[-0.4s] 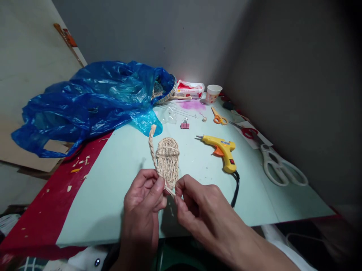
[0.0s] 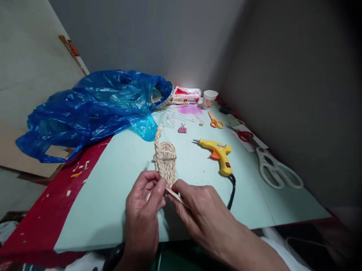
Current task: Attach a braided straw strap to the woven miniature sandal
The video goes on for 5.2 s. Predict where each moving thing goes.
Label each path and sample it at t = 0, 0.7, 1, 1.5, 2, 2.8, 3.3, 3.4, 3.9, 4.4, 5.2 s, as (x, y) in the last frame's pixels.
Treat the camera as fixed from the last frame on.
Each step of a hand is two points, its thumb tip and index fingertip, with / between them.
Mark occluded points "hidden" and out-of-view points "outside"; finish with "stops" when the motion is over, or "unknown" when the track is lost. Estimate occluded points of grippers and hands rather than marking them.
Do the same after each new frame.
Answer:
braided straw strap: (158, 160) (136, 156) (165, 154) (144, 107) (177, 135) (200, 139) (205, 142) (200, 140) (205, 135) (193, 132) (127, 138)
left hand: (167, 176)/(162, 179) (143, 171)/(135, 173) (164, 169)/(159, 172) (150, 124)/(143, 126) (178, 140)/(171, 143) (180, 146)/(178, 147) (180, 145)/(182, 153) (180, 144)/(181, 154) (187, 144)/(182, 151) (187, 150)/(183, 147) (160, 155)/(155, 157)
right hand: (172, 198)/(176, 207) (192, 182)/(194, 190) (184, 161)/(181, 168) (195, 157)/(187, 161) (193, 134)/(187, 136) (184, 152)/(181, 150) (186, 147)/(182, 151) (185, 145)/(180, 153) (186, 139)/(184, 146) (183, 146)/(187, 156) (169, 163)/(161, 167)

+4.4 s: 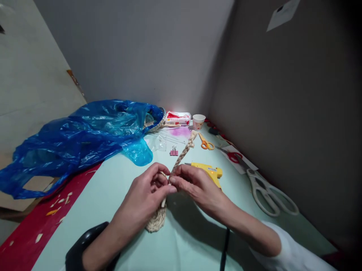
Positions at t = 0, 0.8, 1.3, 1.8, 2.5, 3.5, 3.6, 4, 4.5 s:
braided straw strap: (179, 160) (109, 176) outside outside (162, 231) (179, 199) (182, 201) (159, 176) (146, 170)
left hand: (174, 180)/(170, 176) (142, 192)/(138, 192) unknown
right hand: (170, 176)/(175, 186) (152, 200)/(143, 204) outside outside (157, 238)/(156, 257) (179, 201)/(176, 213) (184, 193)/(185, 208) (216, 177)/(211, 182) (211, 186)/(223, 193)

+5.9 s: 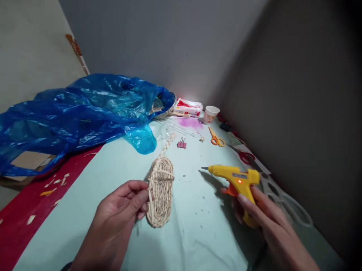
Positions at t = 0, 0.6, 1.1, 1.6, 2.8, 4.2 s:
braided straw strap: (158, 160) (210, 195) (217, 192) (210, 185) (168, 168) (166, 158)
yellow hot glue gun: (238, 181) (226, 178) stops
left hand: (156, 188)/(150, 187) (204, 221)/(191, 204) (209, 216)/(197, 214) (197, 222)/(194, 220) (166, 179)/(166, 181) (170, 176)/(165, 174)
right hand: (238, 197)/(232, 195) (213, 212)/(204, 208) (205, 209)/(212, 225) (197, 213)/(201, 230) (173, 169)/(162, 172) (168, 187)/(164, 175)

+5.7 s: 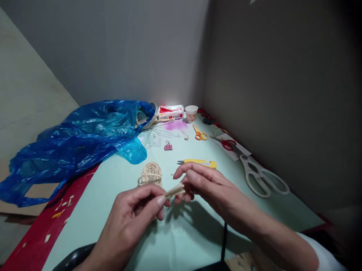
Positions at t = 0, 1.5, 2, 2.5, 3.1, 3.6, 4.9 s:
braided straw strap: (169, 196) (142, 207) (141, 212) (143, 209) (144, 208) (142, 215) (145, 216)
yellow hot glue gun: (203, 164) (215, 170) (238, 169) (213, 164) stops
left hand: (170, 194)/(171, 209) (159, 178)/(161, 182) (159, 179)/(161, 183) (160, 177)/(162, 190) (161, 178)/(162, 189) (163, 183)/(162, 188) (165, 179)/(164, 186)
right hand: (182, 175)/(174, 181) (217, 178)/(225, 175) (234, 185)/(227, 181) (216, 172)/(224, 171) (171, 186)/(164, 175) (171, 182)/(164, 187) (163, 179)/(165, 178)

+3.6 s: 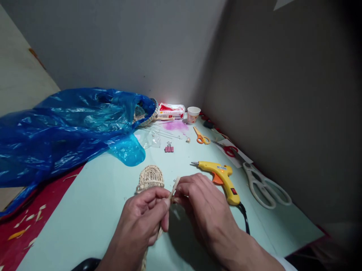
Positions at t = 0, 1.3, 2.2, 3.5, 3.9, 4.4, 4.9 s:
braided straw strap: (150, 239) (155, 241) (158, 206) (158, 236) (166, 207) (177, 216) (159, 240)
left hand: (174, 194)/(171, 199) (177, 190)/(174, 198) (171, 193)/(173, 191) (179, 197)/(173, 197) (182, 201)/(184, 203) (188, 204)/(183, 206) (186, 202)/(180, 205)
right hand: (187, 195)/(177, 201) (177, 191)/(177, 188) (175, 195)/(167, 189) (185, 206)/(187, 208) (190, 201)/(190, 188) (194, 197)/(187, 189) (188, 202)/(186, 205)

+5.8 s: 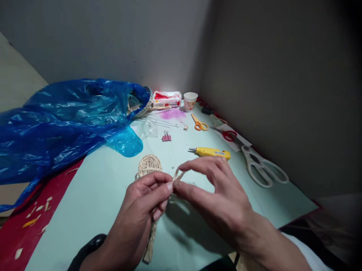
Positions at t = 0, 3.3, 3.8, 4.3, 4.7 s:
braided straw strap: (155, 222) (216, 210) (218, 212) (201, 238) (206, 254)
large white-handled scissors: (259, 163) hidden hidden (257, 174) (297, 185)
left hand: (176, 180)/(173, 181) (201, 170)/(201, 165) (200, 171)/(201, 167) (200, 181)/(194, 183) (213, 198)/(203, 197)

